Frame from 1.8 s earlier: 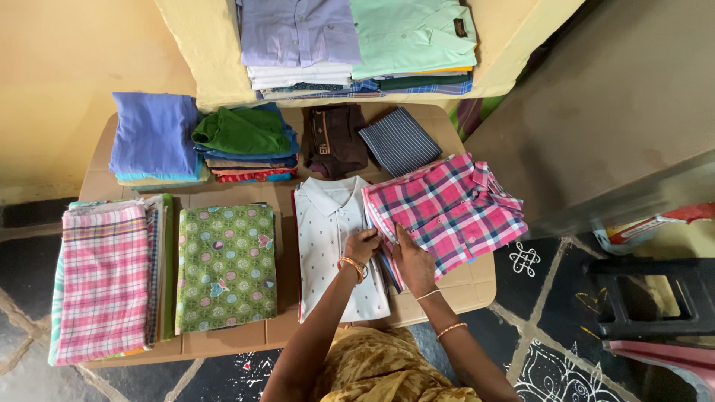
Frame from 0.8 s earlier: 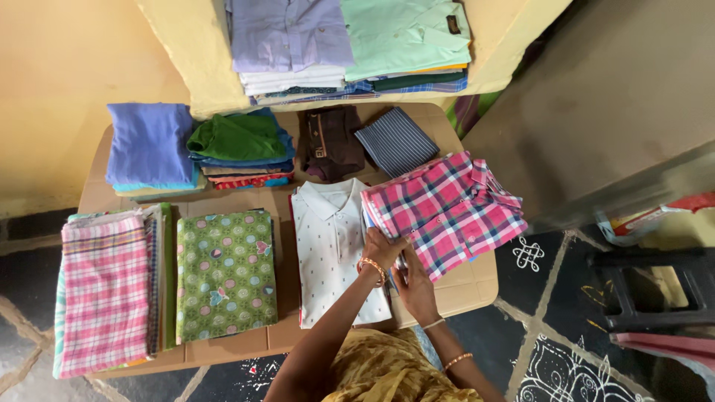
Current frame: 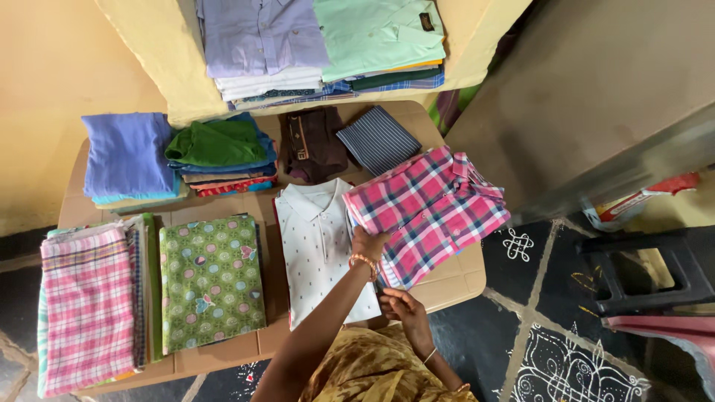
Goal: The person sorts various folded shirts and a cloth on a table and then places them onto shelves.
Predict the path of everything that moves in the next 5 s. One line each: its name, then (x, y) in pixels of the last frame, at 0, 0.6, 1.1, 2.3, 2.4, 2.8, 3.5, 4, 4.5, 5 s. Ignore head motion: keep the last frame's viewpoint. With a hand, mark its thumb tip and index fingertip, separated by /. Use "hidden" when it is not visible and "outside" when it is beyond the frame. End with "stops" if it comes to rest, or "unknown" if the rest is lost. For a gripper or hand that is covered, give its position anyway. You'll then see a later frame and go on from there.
pink plaid shirt bundle: (428, 216) (432, 207) (441, 197) (382, 21) (386, 28) (384, 30) (386, 24) (383, 28) (381, 43) (381, 43)
left hand: (392, 232)/(370, 230) (408, 216)/(383, 214) (426, 191)/(408, 179) (325, 23)/(312, 20) (330, 31)/(315, 27) (339, 38)/(308, 22) (376, 22)/outside (373, 17)/outside (374, 20)/outside (383, 106)/(377, 79)
right hand: (392, 298)/(385, 291) (401, 296)/(393, 289) (433, 207)/(423, 195) (453, 49)/(437, 44) (461, 63)/(443, 55) (433, 43)/(443, 45) (413, 12)/outside (408, 4)/outside (430, 76)/(440, 52) (434, 220)/(447, 198)

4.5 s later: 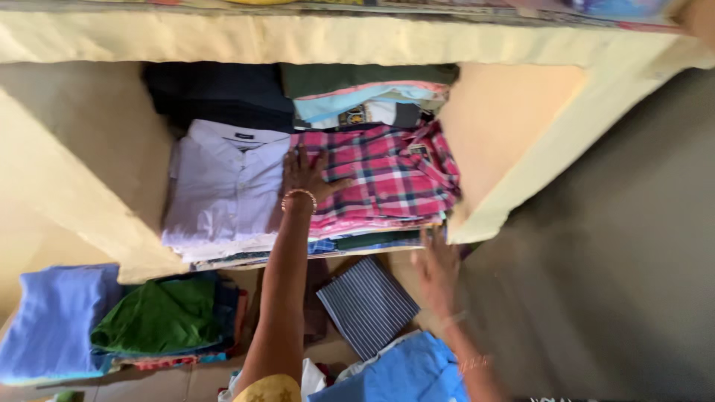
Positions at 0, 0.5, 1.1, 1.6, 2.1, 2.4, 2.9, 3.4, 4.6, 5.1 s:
blue collared shirt bundle: (402, 376) (402, 376) (402, 376) outside outside outside outside outside outside outside
left hand: (353, 181)/(323, 148) (358, 275)/(353, 245) outside outside outside outside outside outside outside outside
right hand: (412, 255)/(425, 228) outside outside outside outside outside outside outside outside outside

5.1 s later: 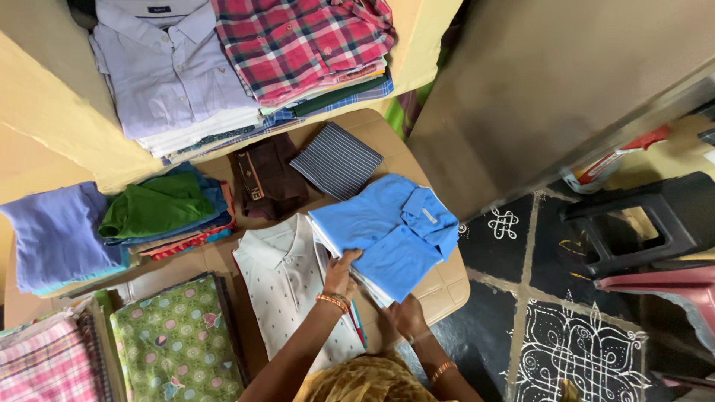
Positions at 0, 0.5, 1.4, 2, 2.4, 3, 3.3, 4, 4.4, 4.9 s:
blue collared shirt bundle: (387, 234) (378, 234) (312, 9) (317, 12) outside (323, 22) (326, 23) (321, 6) (310, 7) (313, 30)
left hand: (358, 252)/(352, 256) (337, 244)/(344, 236) (240, 30)/(238, 42) (259, 48)/(227, 39) (304, 2)/outside outside outside outside (267, 6)/outside (239, 232)/(226, 220)
right hand: (399, 285)/(386, 277) (395, 228)/(379, 219) (380, 40)/(366, 36) (386, 42)/(394, 41) outside outside outside outside (339, 4)/outside (363, 179)/(365, 162)

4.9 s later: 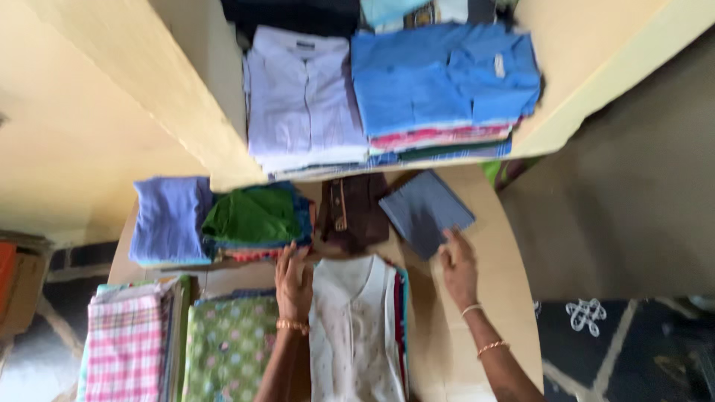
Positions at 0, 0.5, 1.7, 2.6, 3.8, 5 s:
white patterned polo bundle: (355, 332) (349, 346) (438, 344) (430, 347) (430, 363) (433, 384)
turquoise T-shirt bundle: (406, 318) (397, 316) (433, 391) outside stops
left hand: (310, 264)/(301, 249) (323, 368)/(296, 352) (390, 279)/(377, 260) (376, 317)/(364, 306) (385, 325)/(377, 309) (402, 312)/(404, 306)
right hand: (441, 246)/(447, 229) (389, 364)/(409, 335) (402, 383)/(402, 382) (374, 401)/(370, 391) outside/(360, 393) (357, 389)/(359, 356)

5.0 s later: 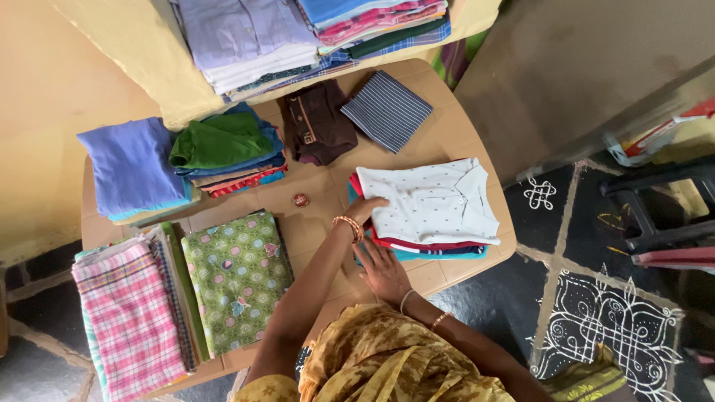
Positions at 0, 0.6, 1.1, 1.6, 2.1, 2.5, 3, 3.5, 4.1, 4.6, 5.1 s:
white patterned polo bundle: (427, 205) (421, 183) (380, 197) (358, 199) (352, 176) (352, 176) (352, 176) (352, 176) (352, 176) (352, 176) hidden
turquoise T-shirt bundle: (430, 252) (408, 233) (438, 239) (477, 234) (482, 236) (416, 221) (403, 222) (384, 193) (378, 90) outside hidden
left hand: (387, 201)/(387, 200) (410, 169)/(403, 164) (331, 196)/(332, 197) (304, 198)/(294, 194) (432, 245)/(452, 250) (390, 217)/(421, 214) (345, 218)/(377, 211) (303, 193)/(333, 181) (296, 143)/(309, 137) (278, 27)/(279, 26) outside
right hand: (362, 275)/(358, 245) (376, 263)/(366, 237) (435, 278)/(430, 257) (514, 258)/(515, 249) (514, 245)/(519, 250) (381, 317)/(369, 289) (426, 231)/(411, 224) (454, 192)/(445, 176) (448, 71)/(436, 55) outside outside

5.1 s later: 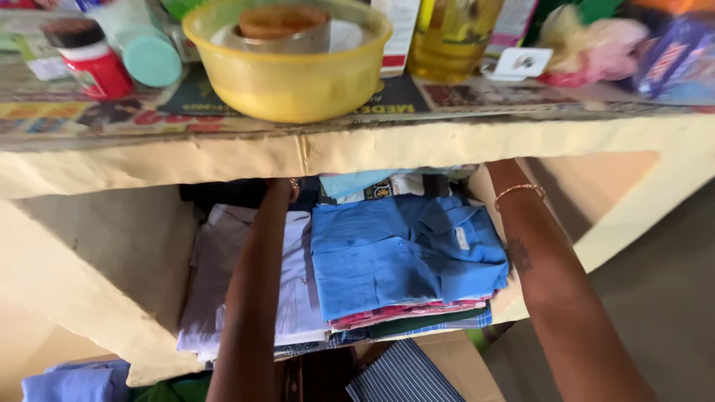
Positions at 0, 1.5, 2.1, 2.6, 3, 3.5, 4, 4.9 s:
left hand: (289, 158)/(290, 152) outside outside outside outside outside outside outside
right hand: (460, 100)/(468, 82) outside outside outside outside outside outside outside

